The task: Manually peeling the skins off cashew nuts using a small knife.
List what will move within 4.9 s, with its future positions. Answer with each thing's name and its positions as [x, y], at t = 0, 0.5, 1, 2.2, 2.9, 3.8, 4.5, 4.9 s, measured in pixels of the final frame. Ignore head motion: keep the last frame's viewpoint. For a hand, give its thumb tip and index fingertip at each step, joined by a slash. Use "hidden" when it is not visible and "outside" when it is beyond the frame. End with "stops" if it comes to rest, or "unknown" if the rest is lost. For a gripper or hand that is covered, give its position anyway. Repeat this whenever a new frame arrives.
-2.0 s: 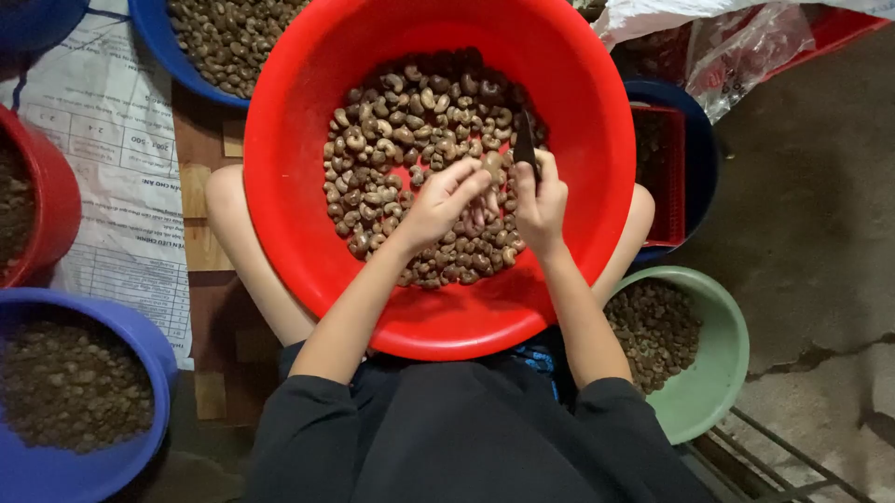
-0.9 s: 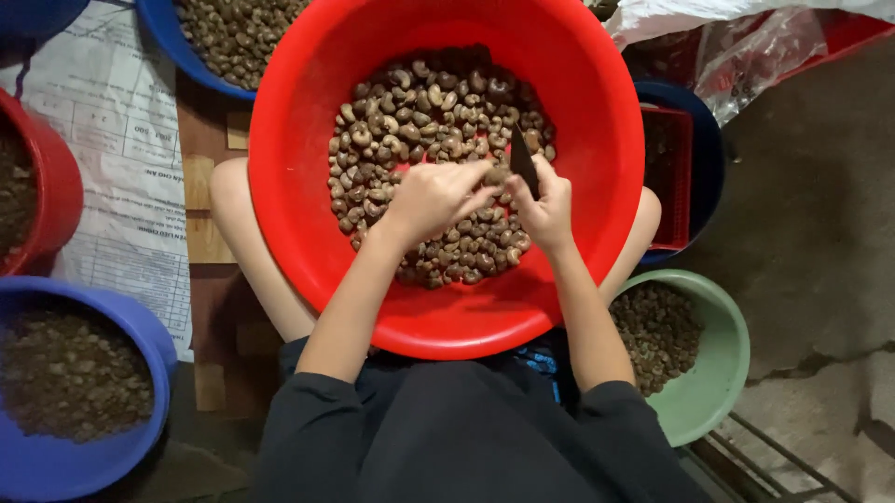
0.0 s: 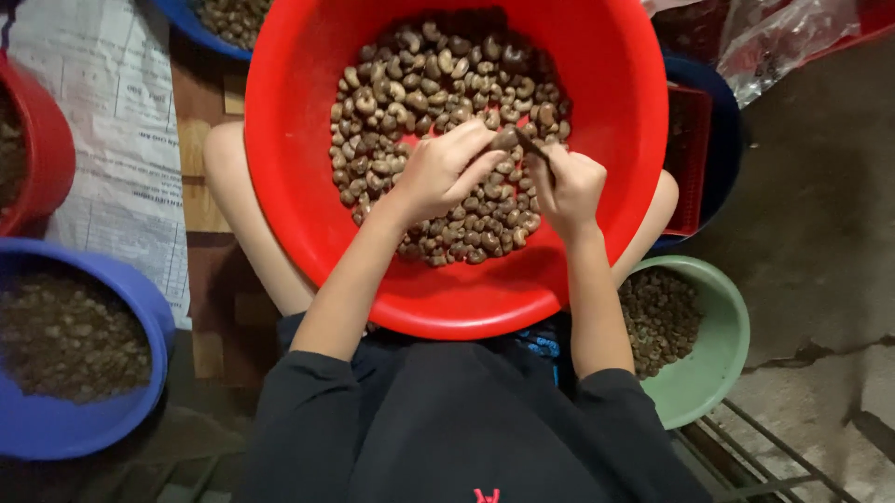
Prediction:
small dark knife: [536, 149] [639, 117] [739, 35] [571, 57] [517, 76] [528, 74] [517, 105] [498, 101]
brown cashew nut: [505, 141] [585, 136] hidden hidden hidden hidden hidden hidden
brown cashew nut: hidden hidden hidden hidden [487, 98] [479, 101] [472, 96] [468, 101]
left hand: [500, 154]/[503, 144] [516, 163]/[505, 149] [507, 247]/[499, 251] [463, 131]/[472, 106] [485, 115]/[490, 95] [473, 127]/[472, 95] [463, 106]/[482, 114] [457, 122]/[471, 112]
right hand: [528, 151]/[536, 164] [603, 125]/[606, 119] [705, 33]/[710, 36] [558, 74]/[557, 81] [505, 91]/[505, 94] [524, 108]/[521, 95] [509, 107]/[501, 120] [505, 114]/[512, 119]

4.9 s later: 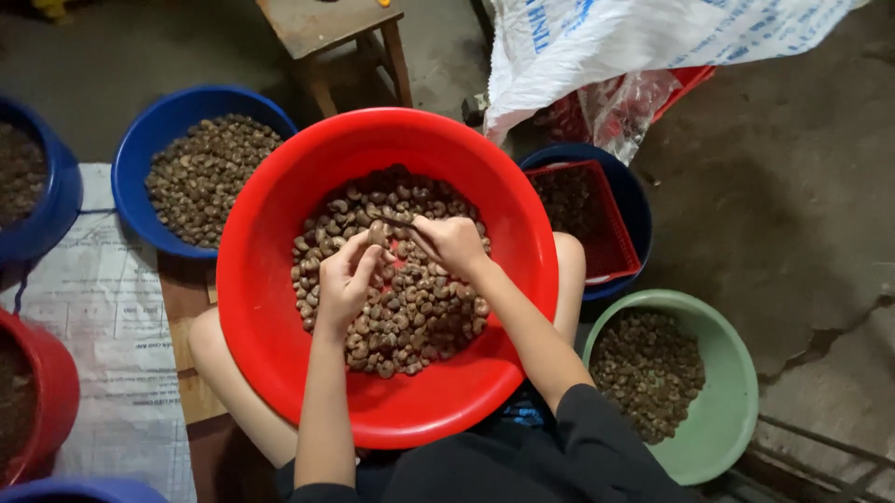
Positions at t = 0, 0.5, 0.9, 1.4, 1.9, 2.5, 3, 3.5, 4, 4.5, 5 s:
small dark knife: [404, 224] [407, 219] [397, 218] [396, 237] [433, 190] [424, 210] [560, 177] [423, 217] [424, 228] [428, 206] [433, 209]
brown cashew nut: [378, 232] [396, 247] [382, 235] [374, 244] [415, 257] [422, 241] hidden hidden hidden hidden hidden
brown cashew nut: hidden hidden hidden hidden hidden hidden hidden [380, 218] [384, 229] [418, 233] [416, 236]
left hand: [374, 249]/[384, 238] [407, 269]/[397, 251] [392, 247]/[382, 231] [384, 249]/[380, 253] [407, 269]/[420, 264] [425, 258]/[420, 235] [468, 296]/[463, 294] [375, 228]/[383, 214] [387, 239]/[382, 223] [413, 250]/[413, 231] [408, 246]/[420, 242]
right hand: [412, 231]/[421, 232] [394, 243]/[398, 242] [396, 238]/[393, 245] [399, 242]/[402, 240] [436, 202]/[448, 214] [412, 249]/[415, 231] [536, 169]/[552, 166] [429, 226]/[431, 227] [426, 230]/[438, 231] [427, 219]/[431, 241] [419, 228]/[418, 229]

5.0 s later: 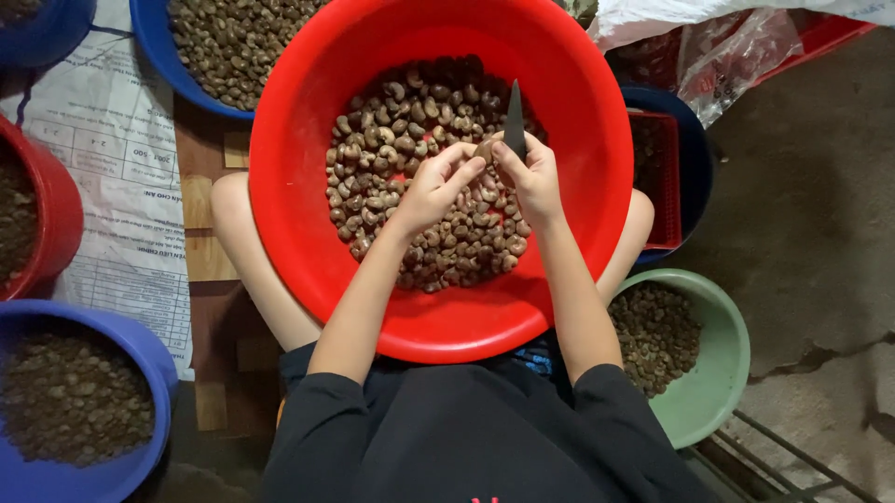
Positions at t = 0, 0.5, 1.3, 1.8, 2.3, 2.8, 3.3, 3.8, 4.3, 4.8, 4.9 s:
small dark knife: [515, 123] [488, 147] [494, 128] [492, 129] [485, 151] [520, 129] [687, 130] [637, 109] [517, 98] [489, 100] [494, 101]
brown cashew nut: [488, 149] [459, 133] [481, 161] [463, 147] [461, 155] [501, 163] hidden hidden hidden hidden hidden
brown cashew nut: hidden hidden hidden hidden hidden hidden hidden hidden [446, 142] [468, 121] [473, 120]
left hand: [478, 159]/[490, 158] [457, 146]/[462, 141] [480, 183]/[475, 161] [470, 159]/[481, 147] [459, 158]/[448, 160] [504, 178]/[497, 164] [444, 133]/[410, 102] [516, 214]/[506, 209] [453, 147]/[447, 142] [453, 132]/[465, 124] [458, 133]/[462, 119]
right hand: [493, 141]/[490, 142] [486, 155]/[501, 164] [480, 151]/[482, 165] [494, 147]/[478, 159] [481, 156]/[493, 161] [495, 164]/[504, 155] [673, 121]/[726, 126] [619, 117]/[615, 111] [502, 114]/[521, 95] [474, 122]/[477, 127] [475, 129]/[479, 123]

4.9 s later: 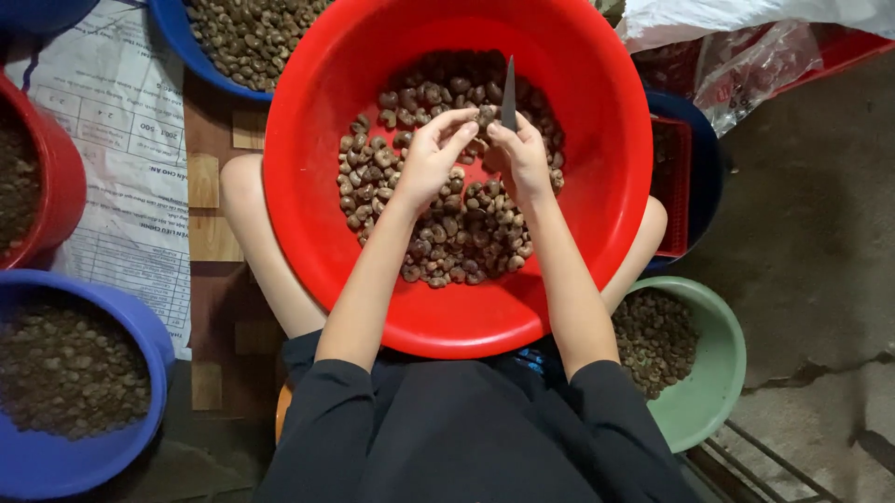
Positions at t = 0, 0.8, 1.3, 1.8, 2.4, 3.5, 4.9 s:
small dark knife: [509, 98] [510, 135] [523, 116] [535, 115] [500, 139] [502, 148] [560, 108]
brown cashew nut: [487, 116] [467, 112] [503, 140] [507, 143] [476, 124] [478, 132] hidden
left hand: [471, 128]/[476, 114] [461, 123]/[462, 101] [490, 152]/[502, 133] [487, 148]/[502, 150] [478, 134]/[478, 119] [475, 147]/[474, 124] [470, 177]/[476, 163]
right hand: [489, 125]/[492, 119] [509, 138]/[516, 142] [511, 139]/[505, 145] [515, 140]/[509, 130] [502, 148]/[514, 151] [502, 152]/[512, 155] [537, 124]/[537, 128]

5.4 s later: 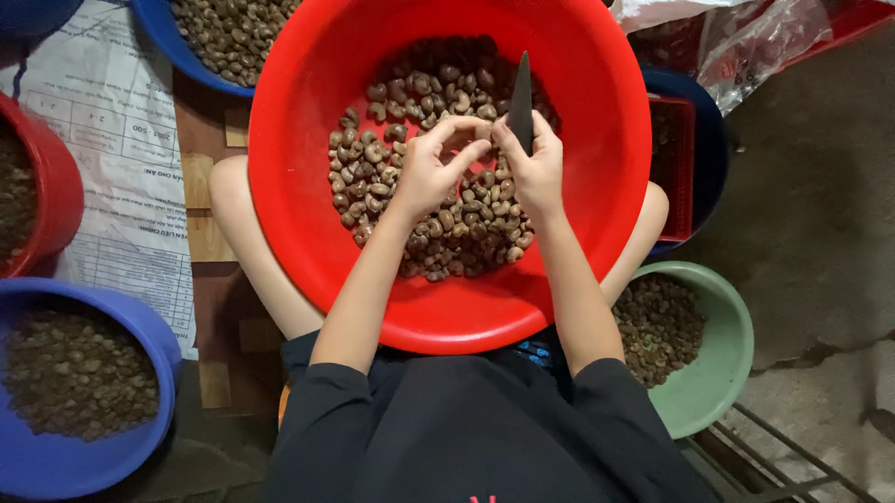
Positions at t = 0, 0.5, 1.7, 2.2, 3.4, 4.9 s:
small dark knife: [520, 106] [488, 122] [491, 124] [518, 109] [542, 101] [713, 116]
brown cashew nut: [489, 133] [456, 107] [463, 113] [476, 128] [517, 141] hidden
left hand: [485, 143]/[486, 124] [456, 119]/[454, 98] [457, 120]/[468, 134] [478, 142]/[473, 132] [479, 148]/[484, 128] [454, 217]/[444, 210]
right hand: [494, 123]/[497, 126] [495, 135]/[504, 135] [486, 138]/[490, 131] [515, 122]/[505, 148] [536, 128]/[515, 137] [688, 103]/[734, 101]

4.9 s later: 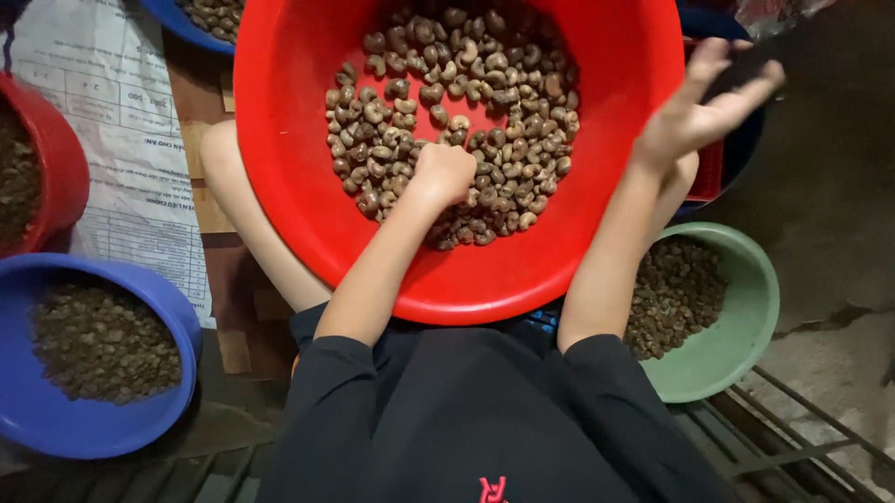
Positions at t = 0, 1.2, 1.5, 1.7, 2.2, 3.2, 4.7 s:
small dark knife: [748, 67] [501, 79] [509, 73] [522, 64] [532, 83] [507, 103] [520, 81]
brown cashew nut: hidden [464, 77] [481, 93] [507, 106] [494, 95] stops
left hand: [459, 187]/[448, 180] [454, 99]/[459, 62] [472, 106]/[483, 76] [497, 122]/[498, 99] [479, 106]/[496, 107] [481, 108]/[475, 82] [484, 113]/[495, 100]
right hand: [719, 53]/[774, 48] [517, 92]/[532, 111] [513, 95]/[516, 109] [511, 97]/[496, 98] [510, 107]/[509, 94] [505, 110]/[519, 112] [522, 96]/[519, 106]

